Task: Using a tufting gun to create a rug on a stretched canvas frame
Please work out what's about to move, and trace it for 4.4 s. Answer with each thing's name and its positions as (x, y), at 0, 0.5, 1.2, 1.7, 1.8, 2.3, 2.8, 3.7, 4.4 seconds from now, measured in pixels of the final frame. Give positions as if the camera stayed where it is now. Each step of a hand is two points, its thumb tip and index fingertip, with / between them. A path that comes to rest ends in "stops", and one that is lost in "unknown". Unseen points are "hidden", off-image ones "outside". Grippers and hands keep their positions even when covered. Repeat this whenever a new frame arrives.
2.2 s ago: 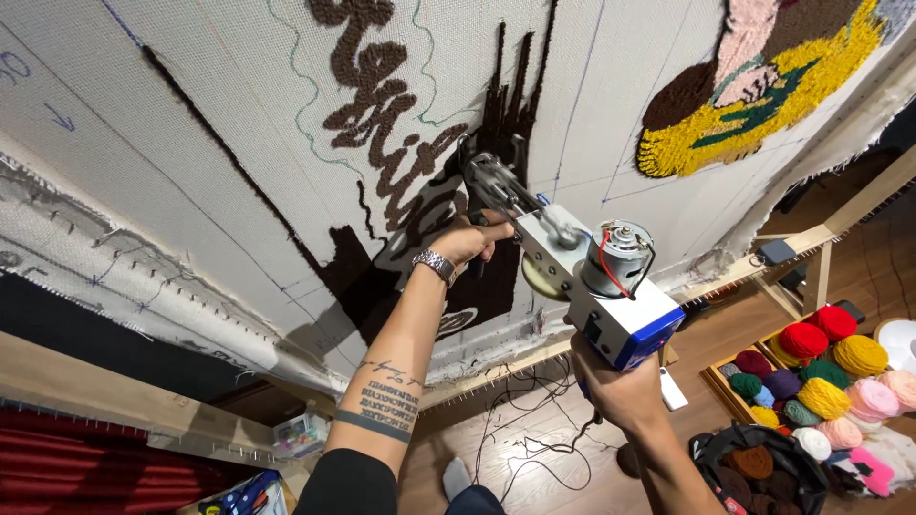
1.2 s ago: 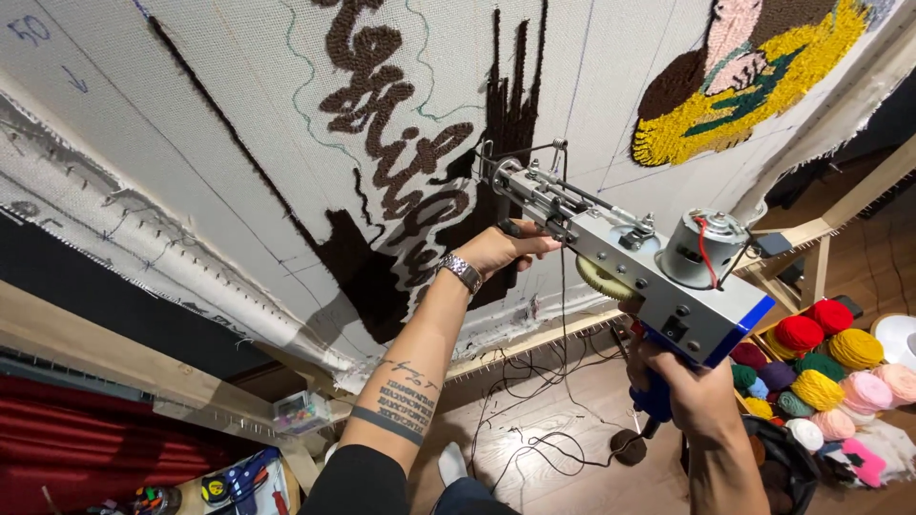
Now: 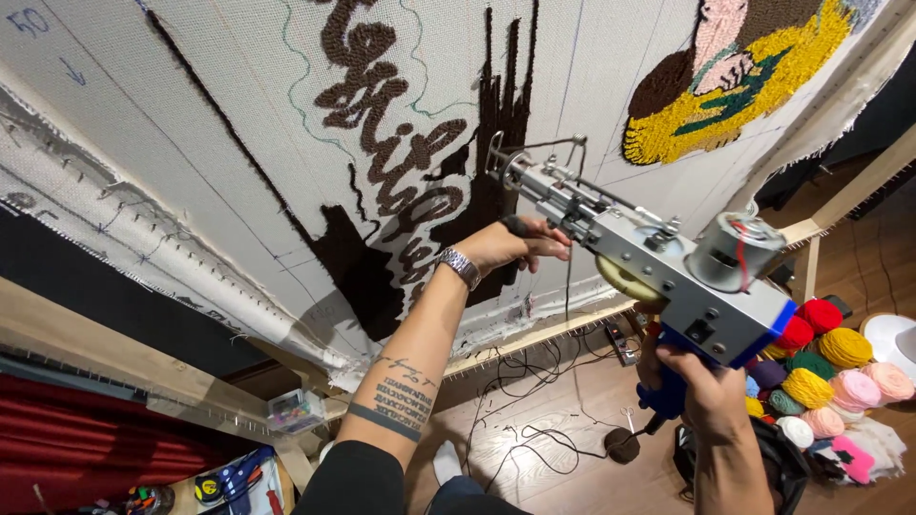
silver and blue tufting gun: (661, 266) (615, 268) (624, 269) (619, 267) (624, 269) (633, 301) (542, 241) (543, 289) (593, 265)
dark brown yarn strand: (568, 298) (568, 298) (568, 298) (568, 298) (568, 298) (568, 298) (539, 312) (659, 263) (517, 307)
left hand: (561, 254)/(558, 249) (536, 248)/(525, 231) (547, 257)/(538, 258) (538, 261)/(528, 261) (545, 260)/(524, 255) (543, 268)/(533, 268) (467, 255)/(460, 253) (472, 298)/(470, 292) (506, 276)/(503, 275)
right hand: (662, 351)/(659, 339) (621, 339)/(608, 311) (639, 345)/(629, 329) (634, 345)/(627, 330) (641, 348)/(634, 336) (584, 342)/(558, 298) (702, 456)/(713, 457) (677, 236)/(671, 235) (618, 333)/(624, 318)

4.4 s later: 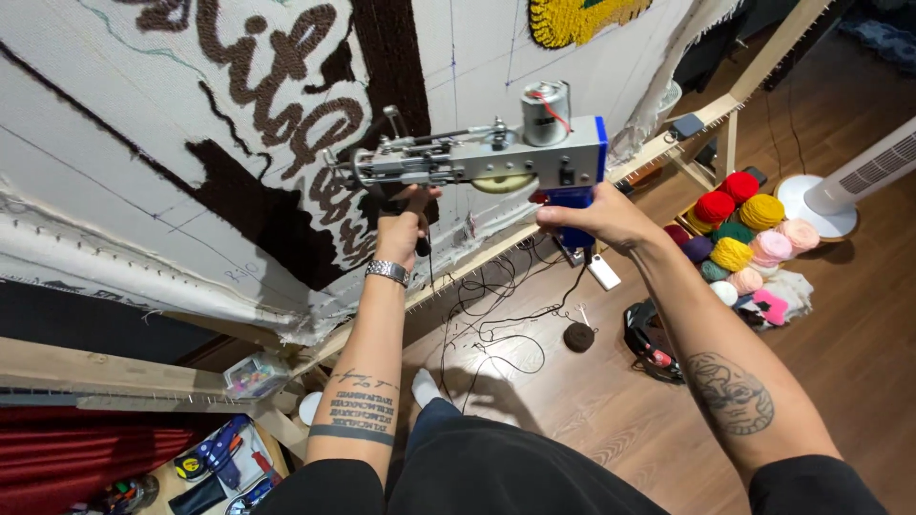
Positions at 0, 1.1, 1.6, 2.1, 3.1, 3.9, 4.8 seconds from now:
silver and blue tufting gun: (508, 157) (531, 167) (526, 158) (521, 158) (459, 144) (465, 135) (547, 158)
left hand: (425, 188)/(422, 189) (448, 176)/(438, 170) (442, 155)/(433, 146) (435, 152)/(429, 144) (385, 126)/(383, 120) (379, 114)/(374, 109) (449, 138)/(452, 148)
right hand: (538, 221)/(544, 206) (530, 221)/(545, 242) (523, 213)/(526, 231) (513, 213)/(518, 231) (433, 193)/(453, 184) (440, 192)/(453, 202) (537, 222)/(544, 256)

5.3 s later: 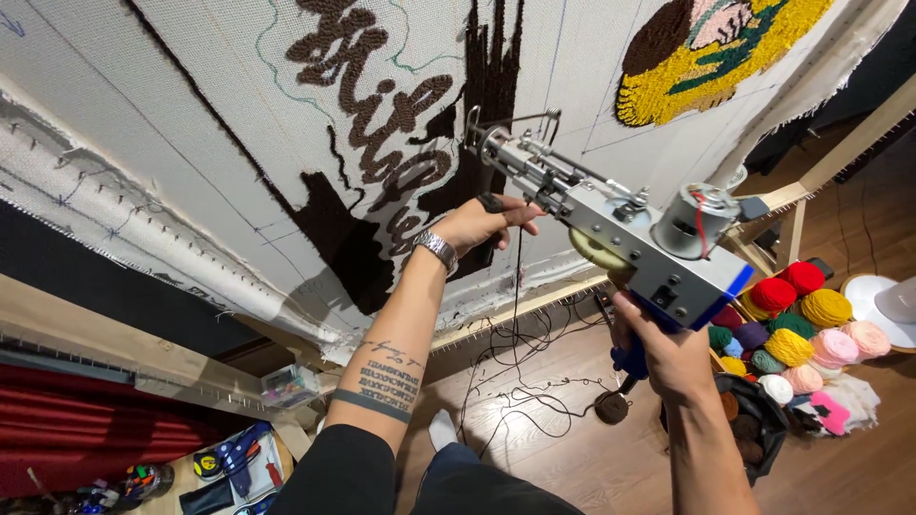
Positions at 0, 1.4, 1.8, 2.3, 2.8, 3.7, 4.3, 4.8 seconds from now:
silver and blue tufting gun: (633, 237) (606, 235) (601, 232) (596, 225) (551, 206) (549, 197) (598, 222) (652, 237)
left hand: (539, 213)/(533, 208) (517, 239)/(515, 233) (516, 235)/(508, 232) (517, 231)/(508, 225) (493, 193)/(487, 188) (480, 175)/(473, 167) (517, 200)/(497, 198) (546, 192)/(549, 199)
right hand: (614, 297)/(622, 330) (597, 287)/(602, 308) (593, 288)/(598, 305) (584, 278)/(589, 289) (534, 273)/(557, 250) (522, 248)/(527, 247) (589, 294)/(596, 283) (628, 306)/(655, 329)

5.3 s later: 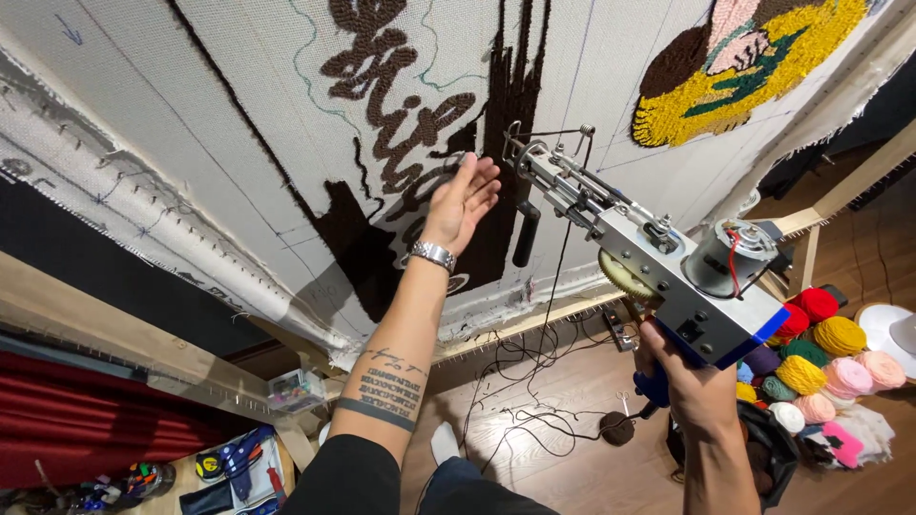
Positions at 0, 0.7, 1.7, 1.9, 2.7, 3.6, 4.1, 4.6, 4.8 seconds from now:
silver and blue tufting gun: (664, 266) (633, 266) (620, 260) (619, 259) (565, 227) (564, 213) (567, 211) (579, 222) (603, 237)
left hand: (472, 161)/(489, 164) (537, 229)/(525, 212) (544, 235)/(538, 230) (545, 237)/(539, 230) (500, 204)/(497, 210) (501, 191)/(497, 181) (501, 185)/(497, 177) (509, 192)/(500, 183) (529, 203)/(520, 209)
right hand: (643, 328)/(659, 346) (621, 324)/(641, 330) (607, 310)/(610, 337) (605, 310)/(608, 338) (547, 280)/(554, 290) (532, 254)/(537, 288) (541, 255)/(543, 287) (558, 276)/(563, 284) (592, 304)/(600, 294)

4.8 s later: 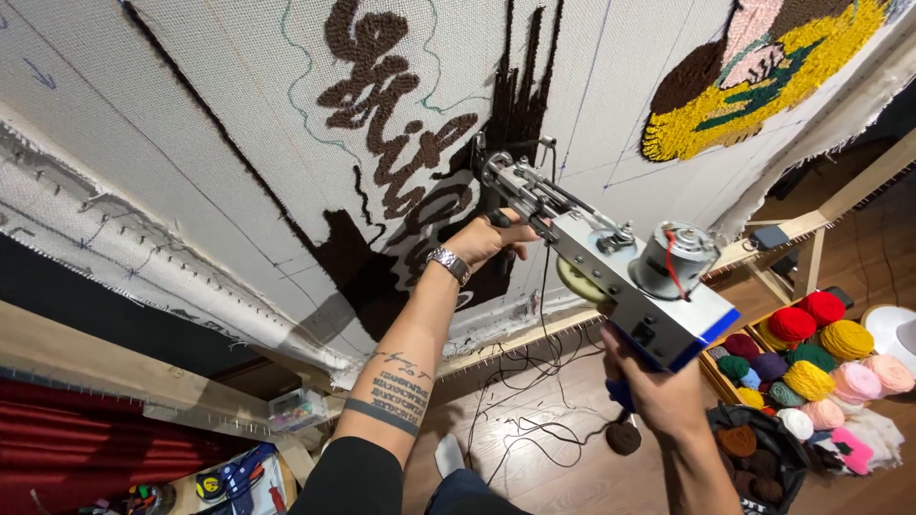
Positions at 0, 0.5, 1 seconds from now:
silver and blue tufting gun: (618, 272) (687, 297) (646, 298)
left hand: (538, 234)/(528, 239) (575, 241)/(553, 252) (563, 271)/(555, 272)
right hand: (609, 346)/(616, 332) (666, 374)/(673, 372) (642, 368)/(648, 351)

